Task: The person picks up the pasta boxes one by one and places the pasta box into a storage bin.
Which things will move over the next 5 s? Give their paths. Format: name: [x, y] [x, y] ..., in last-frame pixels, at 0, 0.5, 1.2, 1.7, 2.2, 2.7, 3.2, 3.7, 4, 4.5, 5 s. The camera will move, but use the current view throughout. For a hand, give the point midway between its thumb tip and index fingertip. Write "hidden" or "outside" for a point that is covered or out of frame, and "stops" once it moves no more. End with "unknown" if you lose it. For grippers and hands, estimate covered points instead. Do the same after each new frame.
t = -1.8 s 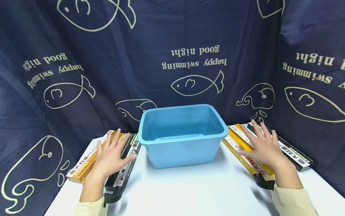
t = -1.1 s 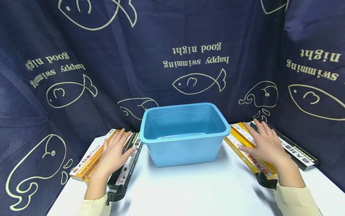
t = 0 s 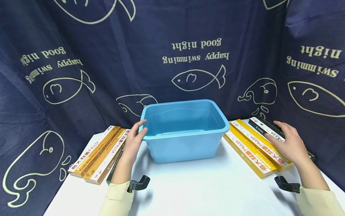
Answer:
right hand: [274, 128] [285, 131] [297, 140] [301, 144] [307, 153] [307, 159] [308, 151] [311, 142] [310, 137] [309, 137] [307, 134]

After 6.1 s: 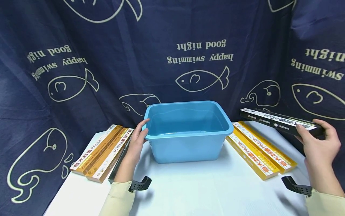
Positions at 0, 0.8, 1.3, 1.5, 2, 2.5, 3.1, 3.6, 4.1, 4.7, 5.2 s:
black pasta box: [280, 122] [275, 109] [265, 107] [258, 108] [240, 110] [225, 112] [206, 116] [198, 122] [195, 124] [195, 125] [192, 127]
right hand: [309, 124] [310, 113] [303, 110] [297, 109] [278, 108] [262, 107] [239, 106] [227, 109] [216, 110] [208, 114] [200, 118]

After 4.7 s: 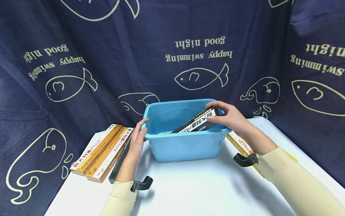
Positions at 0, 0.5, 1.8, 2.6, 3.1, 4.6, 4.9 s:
right hand: [207, 112] [199, 117] [202, 122] [202, 121] [206, 116] [243, 121] [248, 124]

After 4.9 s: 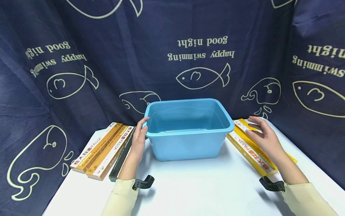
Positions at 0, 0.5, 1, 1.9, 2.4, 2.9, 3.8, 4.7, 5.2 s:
right hand: [249, 124] [255, 129] [262, 133] [275, 139] [280, 143] [281, 146] [279, 152] [283, 150] [285, 148]

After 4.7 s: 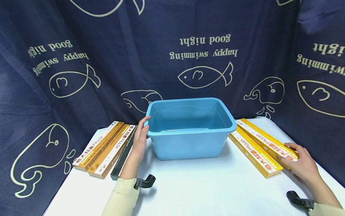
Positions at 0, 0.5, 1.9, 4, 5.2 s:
yellow pasta box: [267, 140] [269, 138] [274, 134] [272, 119] [264, 106]
right hand: [286, 151] [289, 149] [300, 140] [304, 123] [299, 113]

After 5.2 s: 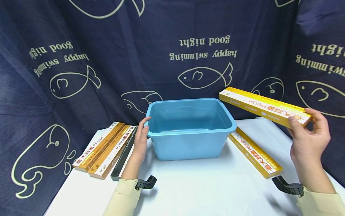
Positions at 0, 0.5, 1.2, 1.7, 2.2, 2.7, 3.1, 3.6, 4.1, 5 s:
yellow pasta box: [263, 106] [251, 106] [234, 105] [226, 105] [215, 106] [205, 109] [200, 112] [194, 113] [189, 116] [186, 116]
right hand: [298, 113] [286, 110] [268, 104] [259, 100] [243, 99] [230, 97] [222, 98] [212, 99] [203, 102] [201, 101]

